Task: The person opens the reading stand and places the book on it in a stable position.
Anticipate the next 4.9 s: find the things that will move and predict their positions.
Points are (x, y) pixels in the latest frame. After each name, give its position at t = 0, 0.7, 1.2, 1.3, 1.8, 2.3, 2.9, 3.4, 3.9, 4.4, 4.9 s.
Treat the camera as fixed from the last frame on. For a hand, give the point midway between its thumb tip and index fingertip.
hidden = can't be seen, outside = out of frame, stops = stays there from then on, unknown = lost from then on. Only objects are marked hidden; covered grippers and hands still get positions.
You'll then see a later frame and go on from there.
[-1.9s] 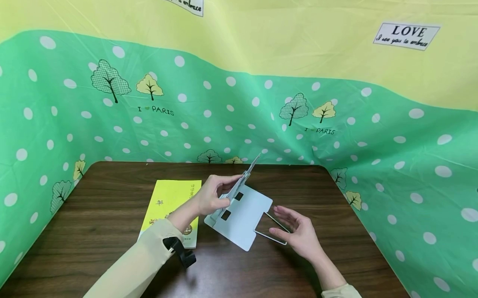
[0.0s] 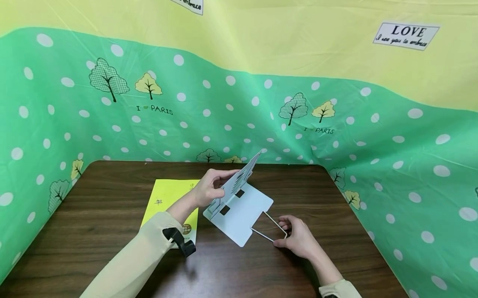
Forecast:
left hand: (240, 181) (240, 181) (240, 181) (240, 181) (240, 181) (241, 182) (241, 182) (242, 183) (244, 184) (245, 186) (253, 194)
right hand: (284, 234) (287, 230) (284, 221) (284, 220) (279, 214) (275, 209) (272, 208) (265, 211) (261, 212) stops

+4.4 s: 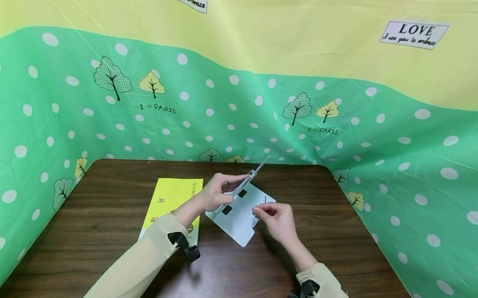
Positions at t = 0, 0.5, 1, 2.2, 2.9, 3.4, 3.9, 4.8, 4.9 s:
left hand: (248, 186) (256, 194) (260, 200) (268, 211) (270, 214) (271, 217) (269, 212) stops

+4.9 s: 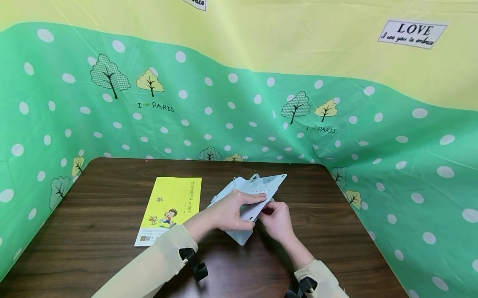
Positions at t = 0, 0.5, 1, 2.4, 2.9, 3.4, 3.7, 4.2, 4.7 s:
left hand: (268, 211) (265, 197) (255, 175) (271, 168) (282, 172) (285, 179) (283, 178) (276, 176) (273, 175)
right hand: (263, 212) (264, 215) (254, 226) (256, 218) (254, 222) (254, 221) (254, 222) (259, 224) (265, 225)

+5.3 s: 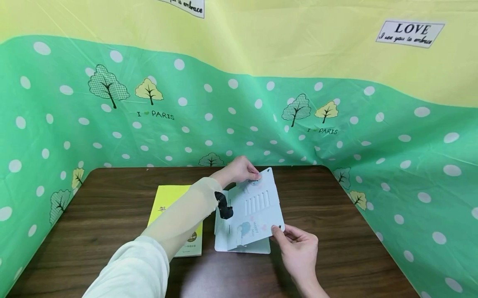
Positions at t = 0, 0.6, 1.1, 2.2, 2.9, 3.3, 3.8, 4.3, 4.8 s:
left hand: (268, 178) (260, 179) (256, 179) (247, 183) (243, 185) (241, 186) (240, 187) (238, 189) (237, 191)
right hand: (281, 229) (288, 223) (291, 220) (300, 210) (299, 202) (299, 198) (299, 195) (297, 192) (296, 190)

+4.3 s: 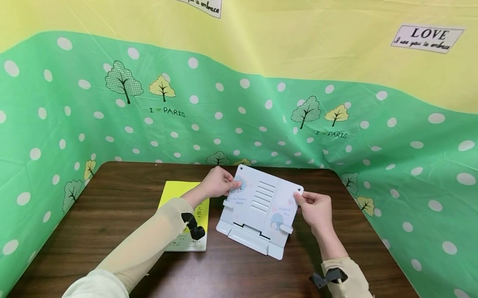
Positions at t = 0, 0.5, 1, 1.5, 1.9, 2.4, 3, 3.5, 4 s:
right hand: (304, 194) (303, 192) (302, 189) (302, 189) (301, 189) (300, 186) stops

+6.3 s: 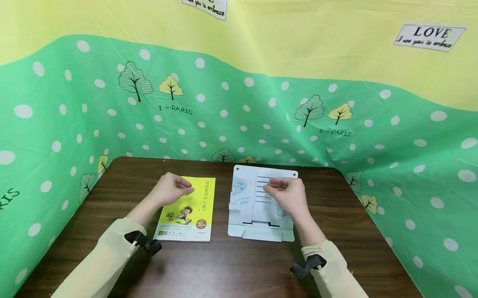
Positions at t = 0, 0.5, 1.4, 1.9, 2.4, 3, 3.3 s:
left hand: (199, 190) (182, 194) (172, 200) (171, 201) (171, 203) stops
right hand: (274, 185) (256, 192) (220, 214) (214, 217) stops

